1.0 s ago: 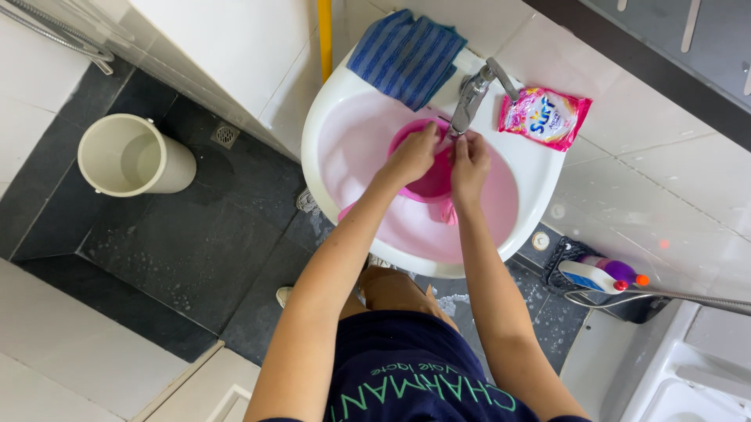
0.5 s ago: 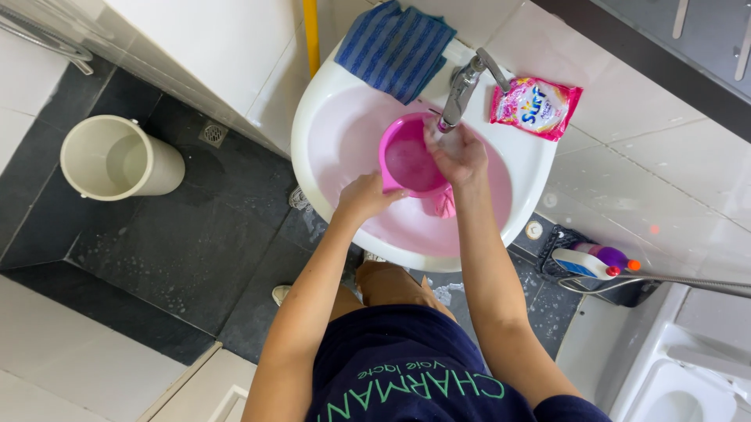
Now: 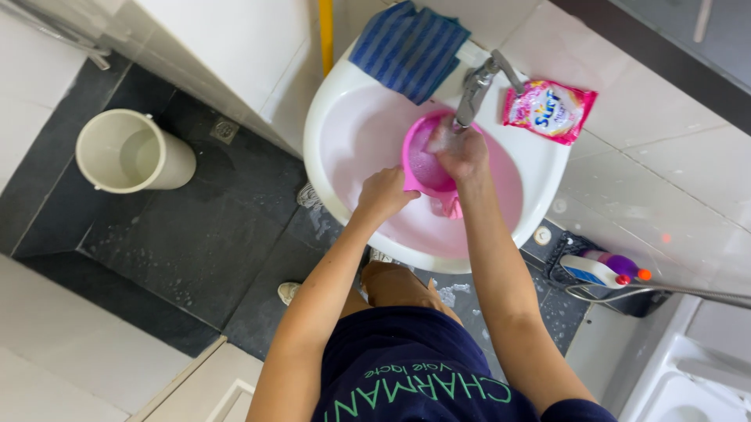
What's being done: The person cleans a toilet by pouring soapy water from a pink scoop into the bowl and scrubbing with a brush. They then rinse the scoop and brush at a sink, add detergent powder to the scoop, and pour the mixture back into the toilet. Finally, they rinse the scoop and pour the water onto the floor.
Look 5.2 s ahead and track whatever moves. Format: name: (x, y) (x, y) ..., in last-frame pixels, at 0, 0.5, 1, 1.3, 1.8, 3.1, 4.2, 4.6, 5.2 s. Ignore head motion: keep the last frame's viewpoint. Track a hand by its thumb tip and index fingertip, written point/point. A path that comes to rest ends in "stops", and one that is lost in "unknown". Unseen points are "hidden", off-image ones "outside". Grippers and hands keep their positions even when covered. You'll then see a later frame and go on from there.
pink plastic scoop: (437, 156) (439, 154) (442, 153) (442, 152) (431, 175) (3, 281) outside outside outside
chrome faucet lever: (507, 70) (507, 70) (506, 69) (501, 64) (486, 72) stops
left hand: (419, 197)/(404, 181) (419, 197)/(401, 186) (418, 199)/(403, 183) (420, 197)/(404, 183) (425, 216)/(418, 225) (46, 324)/(34, 326) (28, 182)/(0, 177) (10, 256)/outside (18, 367)/outside
right hand: (461, 119)/(453, 117) (452, 147)/(450, 145) (518, 85)/(527, 77) (501, 79)/(503, 90) (502, 114)/(495, 114) (105, 217)/(105, 227) (114, 101)/(96, 109) (47, 182)/(40, 178) (38, 294)/(16, 281)

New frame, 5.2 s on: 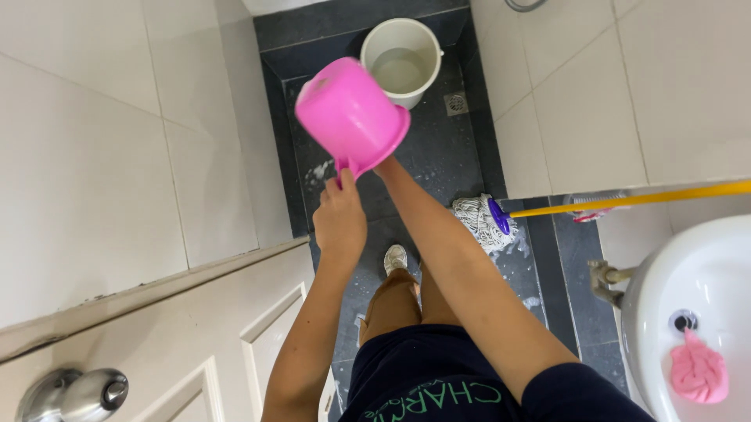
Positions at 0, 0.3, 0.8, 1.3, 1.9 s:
pink plastic scoop: (351, 115) (399, 148) outside outside outside
yellow-handled string mop: (610, 203) (610, 203) (610, 203) (636, 261) (695, 227)
left hand: (354, 201)/(345, 178) (406, 204)/(404, 206) (616, 269)/(608, 265) outside outside
right hand: (357, 143)/(357, 122) (428, 146)/(437, 126) outside outside outside

